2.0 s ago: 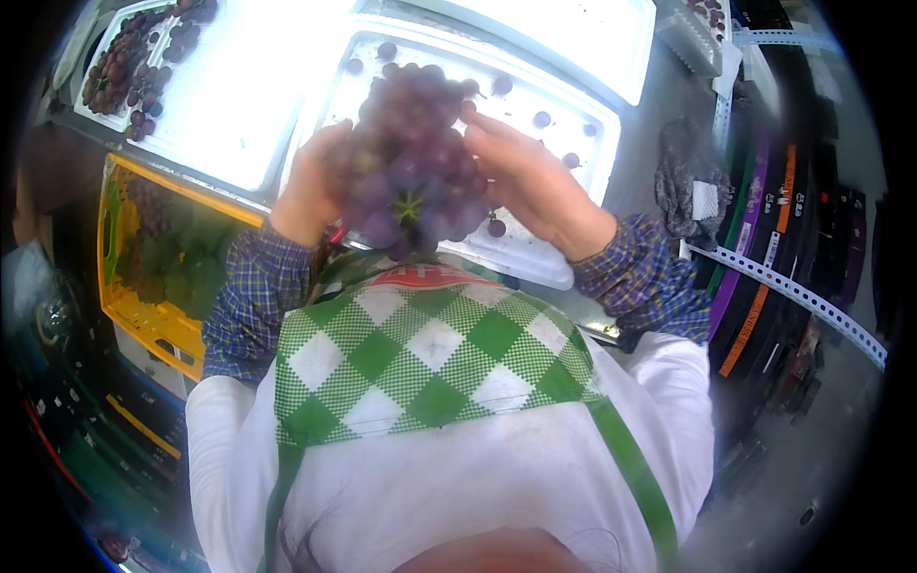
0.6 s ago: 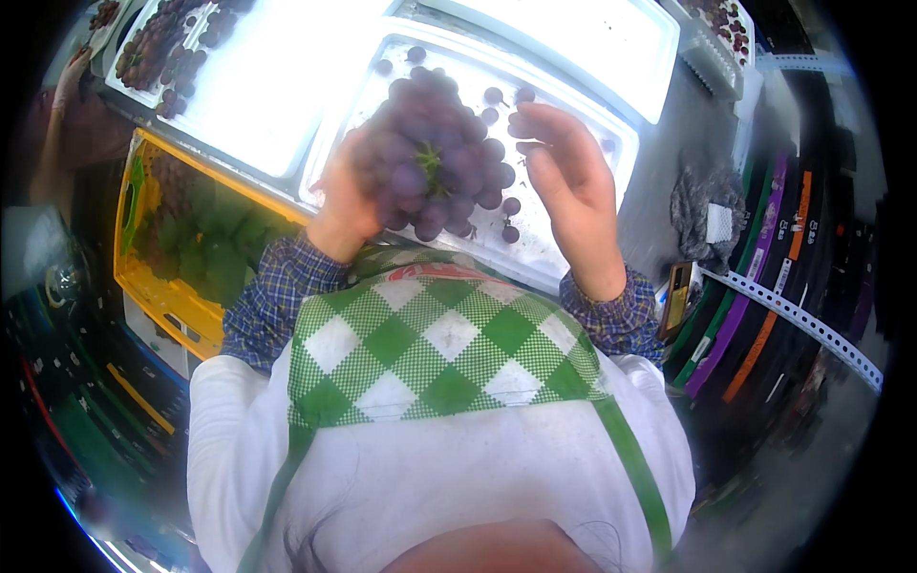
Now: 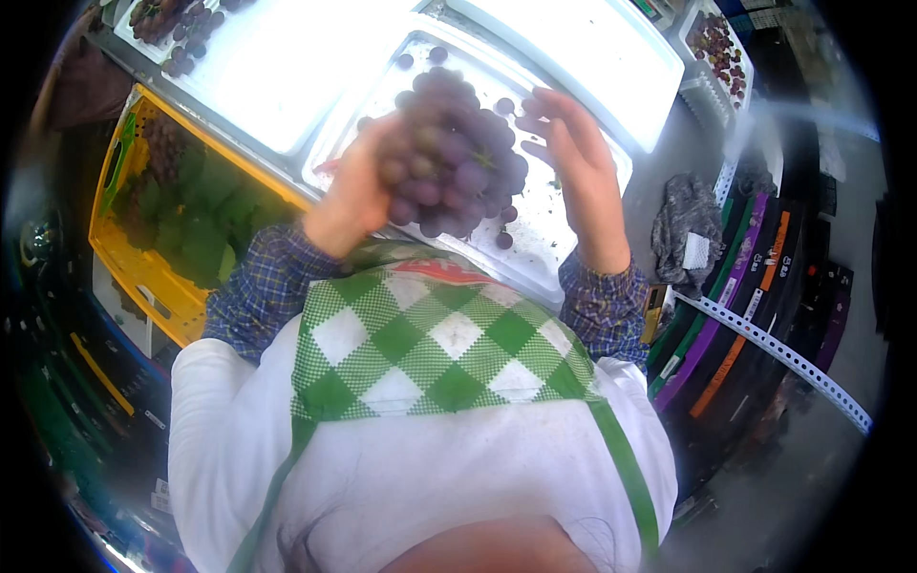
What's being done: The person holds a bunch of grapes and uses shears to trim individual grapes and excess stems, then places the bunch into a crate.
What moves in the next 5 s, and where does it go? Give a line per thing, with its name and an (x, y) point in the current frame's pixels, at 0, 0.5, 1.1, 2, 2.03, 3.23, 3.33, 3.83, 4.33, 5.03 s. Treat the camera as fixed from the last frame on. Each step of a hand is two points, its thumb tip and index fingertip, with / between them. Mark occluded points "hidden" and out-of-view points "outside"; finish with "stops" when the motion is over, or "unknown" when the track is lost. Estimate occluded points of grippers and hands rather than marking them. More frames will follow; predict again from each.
bunch of purple grapes: (449, 155) (467, 158) (511, 159) (403, 164) (400, 165) (459, 113) (468, 103) (465, 106) (384, 130) (404, 148)
left hand: (392, 108)/(444, 117) (412, 100)/(445, 119) (400, 116)/(429, 114) (315, 94)/(425, 90) (309, 94)/(426, 88) (388, 136)/(396, 97) (400, 130)/(404, 89) (407, 73)/(442, 107) (366, 105)/(437, 63) (395, 101)/(443, 94)
right hand: (546, 121)/(534, 92) (526, 106)/(485, 94) (554, 140)/(502, 121) (477, 125)/(443, 92) (477, 128)/(446, 89) (553, 102)/(502, 97) (559, 102)/(496, 84) (581, 88)/(503, 62) (478, 119)/(480, 34) (486, 143)/(477, 116)

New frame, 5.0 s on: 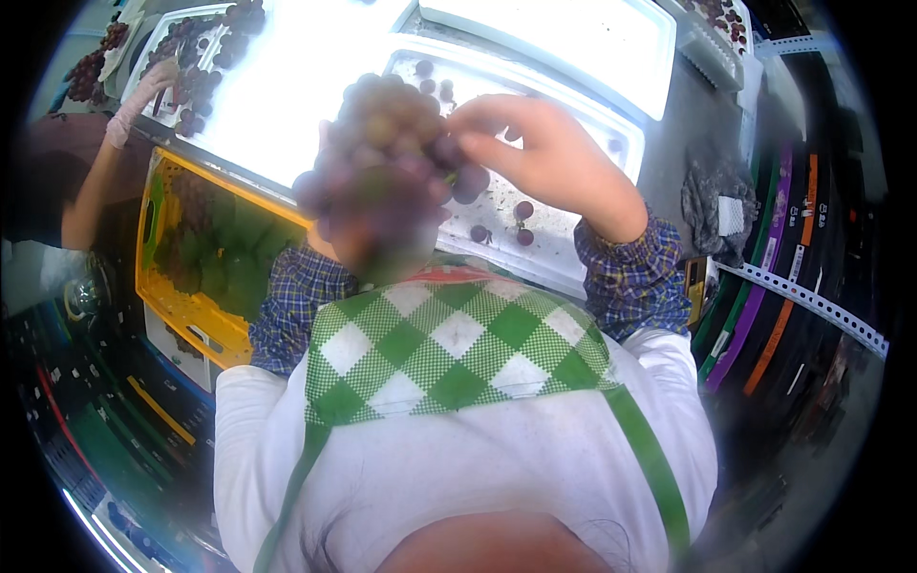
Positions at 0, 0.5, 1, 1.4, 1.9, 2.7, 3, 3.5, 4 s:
bunch of purple grapes: (387, 169) (399, 173) (453, 167) (485, 173) (470, 171) (473, 161) (487, 174) (507, 128) (521, 97)
red-handled shears: (384, 215) (384, 215) (384, 215) (384, 215) (384, 215) (384, 215) (384, 215) (403, 185) (396, 193)
left hand: (367, 129)/(416, 109) (356, 133)/(430, 155) (396, 95)/(453, 125) (442, 99)/(464, 156) (423, 83)/(441, 145) (432, 123)/(468, 136) (460, 136)/(469, 155) (412, 216)/(394, 167) (388, 224)/(382, 175)
right hand: (462, 148)/(451, 123) (469, 100)/(422, 103) (500, 89)/(439, 111) unknown

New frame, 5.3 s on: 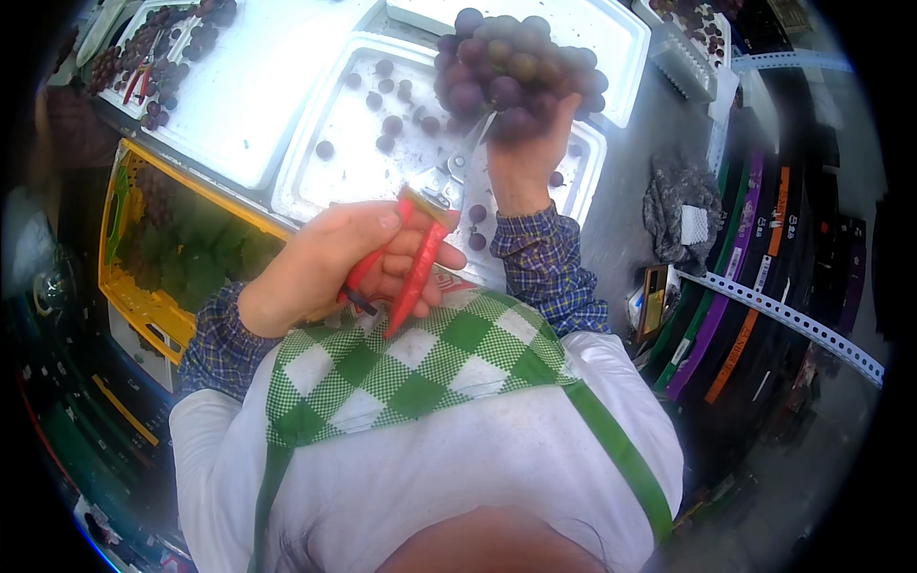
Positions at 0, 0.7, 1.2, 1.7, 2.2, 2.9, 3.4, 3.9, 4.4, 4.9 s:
bunch of purple grapes: (513, 76) (519, 74) (523, 70) (527, 69) (522, 76) (524, 84) (519, 82) (514, 97) (459, 157) (454, 168)
red-handled shears: (428, 212) (426, 209) (422, 210) (422, 213) (432, 221) (361, 242) (321, 189) (307, 220) (339, 263) (364, 262)
single purple grape: hidden hidden hidden hidden hidden (445, 164) (387, 208) stops
left hand: (400, 202)/(438, 232) (390, 200)/(436, 230) (390, 211)/(429, 239) (390, 225)/(428, 248) (402, 229)/(434, 247) (329, 264)/(375, 250) (306, 209)/(322, 178) (296, 239)/(309, 202) (289, 297)/(326, 219) (322, 293)/(347, 231)
right hand: (580, 99)/(542, 60) (588, 102)/(547, 61) (593, 104)/(547, 57) (597, 107)/(555, 60) (596, 110)/(548, 64) (593, 109)/(546, 66) (578, 98)/(543, 67) (589, 115)/(544, 75) (525, 139)/(467, 120) (523, 155)/(465, 129)

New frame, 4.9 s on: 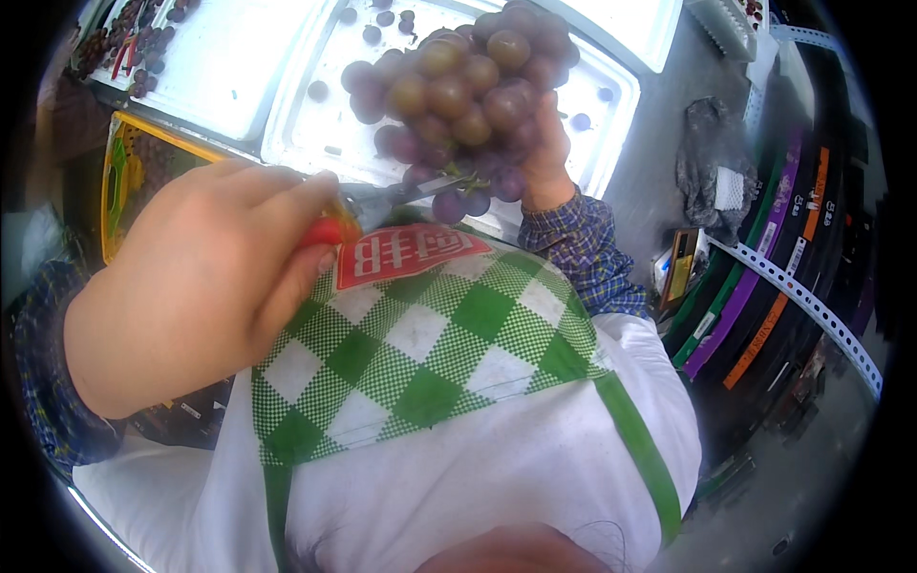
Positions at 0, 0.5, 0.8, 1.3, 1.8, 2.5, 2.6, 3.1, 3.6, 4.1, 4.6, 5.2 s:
bunch of purple grapes: (463, 103) (457, 102) (462, 93) (470, 69) (475, 62) (496, 55) (503, 54) (514, 51) (506, 50) stops
red-handled shears: (348, 215) (342, 210) (290, 196) (270, 206) (283, 159) (401, 82) (406, 82) (413, 79) (419, 75) (412, 77) (419, 85) (410, 84)
left hand: (293, 257)/(322, 180) (290, 249)/(327, 180) (243, 246)/(275, 167) (237, 251)/(249, 182) (248, 204)/(261, 137) (378, 104)/(343, 105) (388, 98)/(344, 108) (402, 94)/(356, 104) (407, 110)/(367, 107) (403, 109)/(358, 116) (398, 124)/(354, 122) (398, 110)/(357, 117)
right hand: (546, 88)/(477, 60) (532, 76)/(467, 57) (546, 72)/(486, 45) (554, 50)/(496, 28) (557, 47)/(499, 24) (574, 51)/(518, 28) (573, 51)/(521, 27) (579, 48)/(531, 25) (577, 48)/(527, 26) (572, 53)/(521, 32) (573, 55)/(522, 33) (590, 55)/(527, 21)

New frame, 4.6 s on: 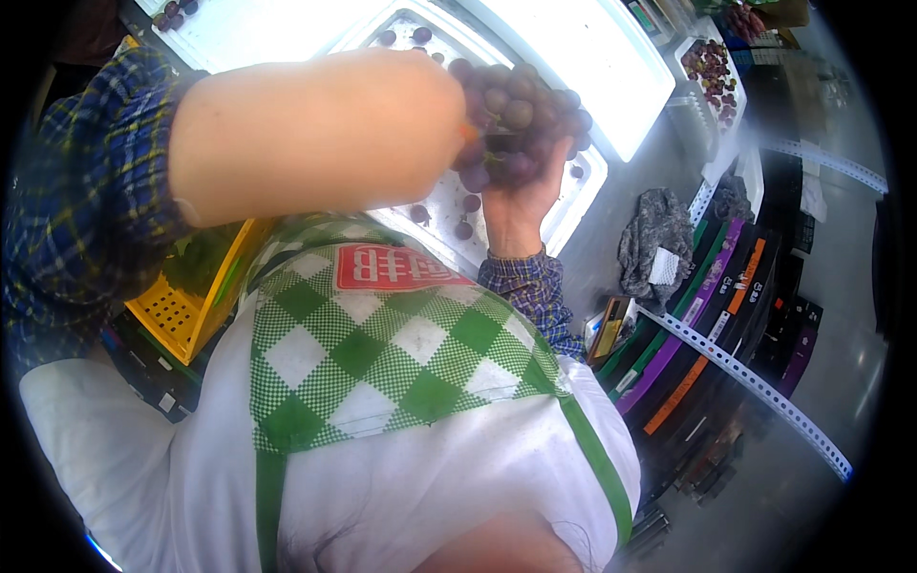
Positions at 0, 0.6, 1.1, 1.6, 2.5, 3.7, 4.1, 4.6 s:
red-handled shears: (470, 132) (470, 130) (387, 121) (308, 130) (313, 196) (442, 185) stops
single purple grape: hidden hidden hidden (427, 109) (447, 174) stops
left hand: (445, 158)/(401, 142) (456, 148)/(411, 140) (356, 133)/(354, 119) (276, 151)/(290, 120) (301, 206)/(298, 198) (440, 162)/(411, 170) (460, 154)/(421, 166) (464, 159)/(430, 172)
right hand: (572, 138)/(534, 107) (587, 142)/(542, 99) (583, 145)/(544, 103) (586, 142)/(545, 99) (581, 153)/(541, 110) (561, 155)/(517, 122) (562, 156)/(521, 113) (552, 155)/(523, 124)

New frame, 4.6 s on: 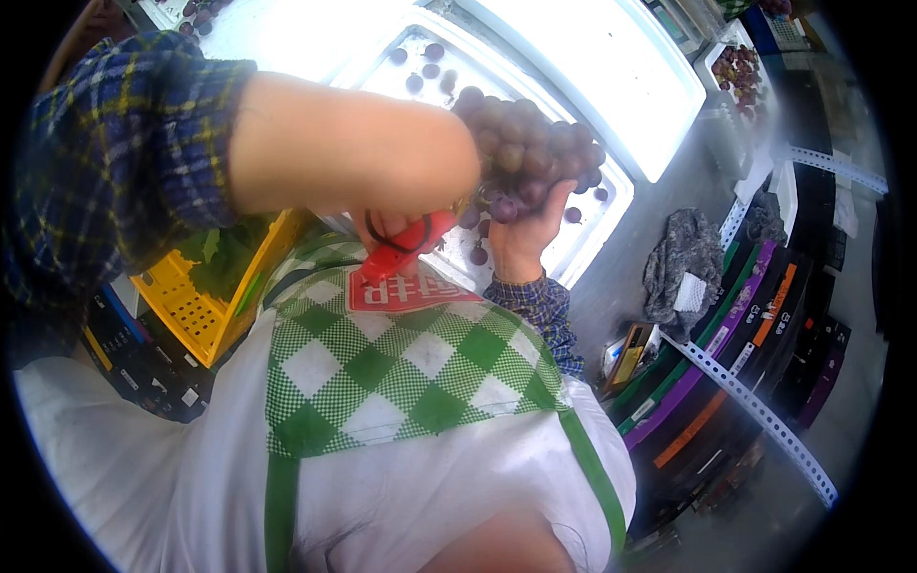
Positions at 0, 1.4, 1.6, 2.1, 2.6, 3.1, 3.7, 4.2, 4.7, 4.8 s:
red-handled shears: (441, 219) (437, 214) (440, 220) (445, 220) (447, 213) (310, 132) (373, 157) (386, 173) stops
left hand: (458, 197)/(429, 206) (438, 204)/(395, 193) (442, 215)/(395, 211) (449, 213)/(421, 208) (462, 204)/(413, 214) (297, 133)/(300, 155) (365, 185)/(369, 141) (372, 205)/(378, 160) (371, 218)/(372, 152) (371, 218)/(372, 153)
right hand: (570, 178)/(542, 144) (592, 182)/(547, 139) (586, 180)/(546, 137) (579, 181)/(543, 142) (583, 180)/(549, 141) (603, 177)/(565, 131) unknown

